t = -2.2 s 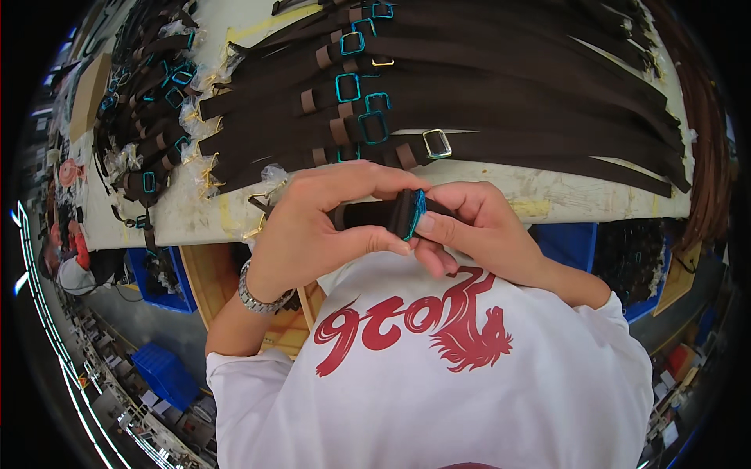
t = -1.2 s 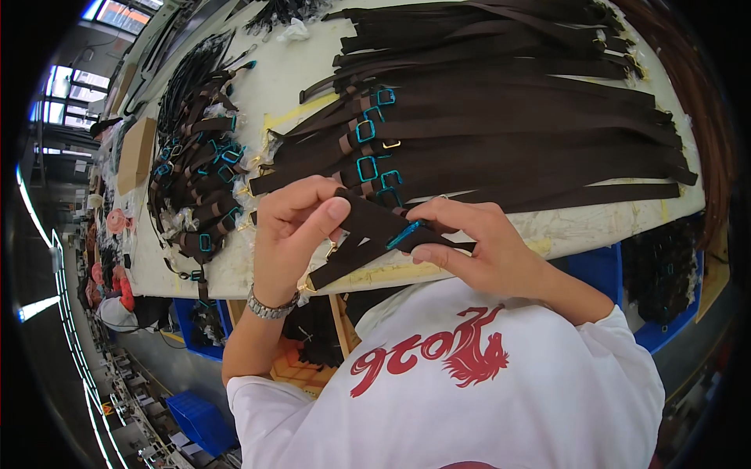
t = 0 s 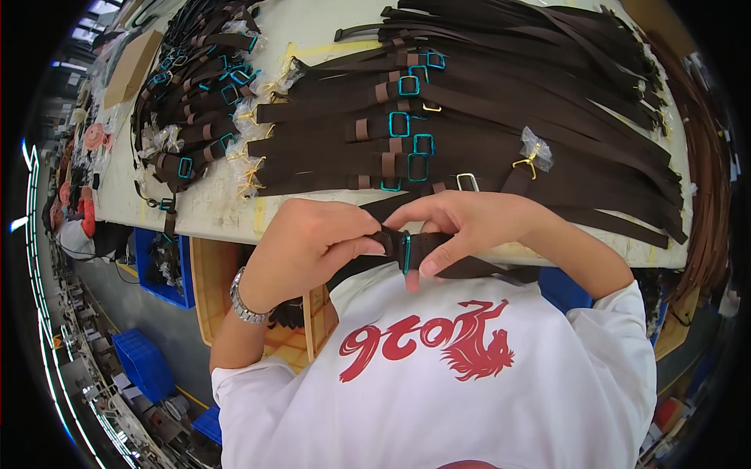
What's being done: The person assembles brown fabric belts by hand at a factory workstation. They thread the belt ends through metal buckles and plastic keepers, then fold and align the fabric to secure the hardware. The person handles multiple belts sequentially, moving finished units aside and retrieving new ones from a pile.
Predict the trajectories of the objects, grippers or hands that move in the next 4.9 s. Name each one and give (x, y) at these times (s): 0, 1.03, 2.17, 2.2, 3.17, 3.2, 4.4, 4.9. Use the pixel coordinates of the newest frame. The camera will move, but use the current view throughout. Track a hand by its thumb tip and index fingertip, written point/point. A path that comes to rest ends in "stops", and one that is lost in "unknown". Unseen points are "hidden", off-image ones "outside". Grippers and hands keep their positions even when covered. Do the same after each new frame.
brown fabric belt with teal buckle: (411, 250) (417, 268) (414, 267) (414, 268) (427, 284) (428, 283) (414, 254) (422, 241)
left hand: (375, 249)/(373, 234) (399, 272)/(389, 271) (399, 266)/(390, 282) (399, 270)/(388, 283) (409, 289)/(398, 288) (411, 287)/(400, 288) (390, 250)/(392, 253) (403, 258)/(405, 254)
right hand: (419, 273)/(402, 255) (434, 269)/(415, 275) (422, 283)/(399, 227) (423, 287)/(397, 230) (432, 308)/(414, 253) (432, 308)/(416, 252) (417, 283)/(413, 240) (419, 273)/(417, 228)

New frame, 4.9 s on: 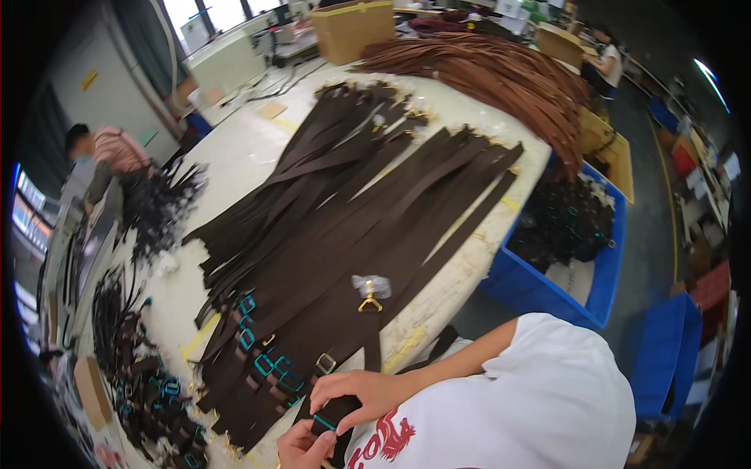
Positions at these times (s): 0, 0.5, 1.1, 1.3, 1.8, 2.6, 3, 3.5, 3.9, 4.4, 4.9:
brown fabric belt with teal buckle: (331, 414) (345, 402) (354, 406) (362, 416) (367, 420) (356, 409) (344, 412) (328, 398) (341, 396) (353, 395) (357, 393)
left hand: (331, 431)/(331, 428) (340, 417)/(345, 417) (343, 420)/(348, 424) (350, 429)/(355, 431) (354, 432)/(357, 430) (332, 405)/(331, 405) (324, 414)/(324, 414) (327, 410)/(326, 402) (324, 405)/(327, 398) (344, 399)/(343, 397) (358, 397)/(357, 394)
right hand: (345, 431)/(318, 411) (355, 420)/(330, 400) (370, 428)/(342, 405) (379, 433)/(346, 415) (380, 427)/(343, 416) (385, 421)/(351, 386) (360, 367)/(323, 379) (329, 376)/(325, 379) (318, 361)/(305, 369) (324, 387)/(331, 384) (315, 358)/(320, 384)

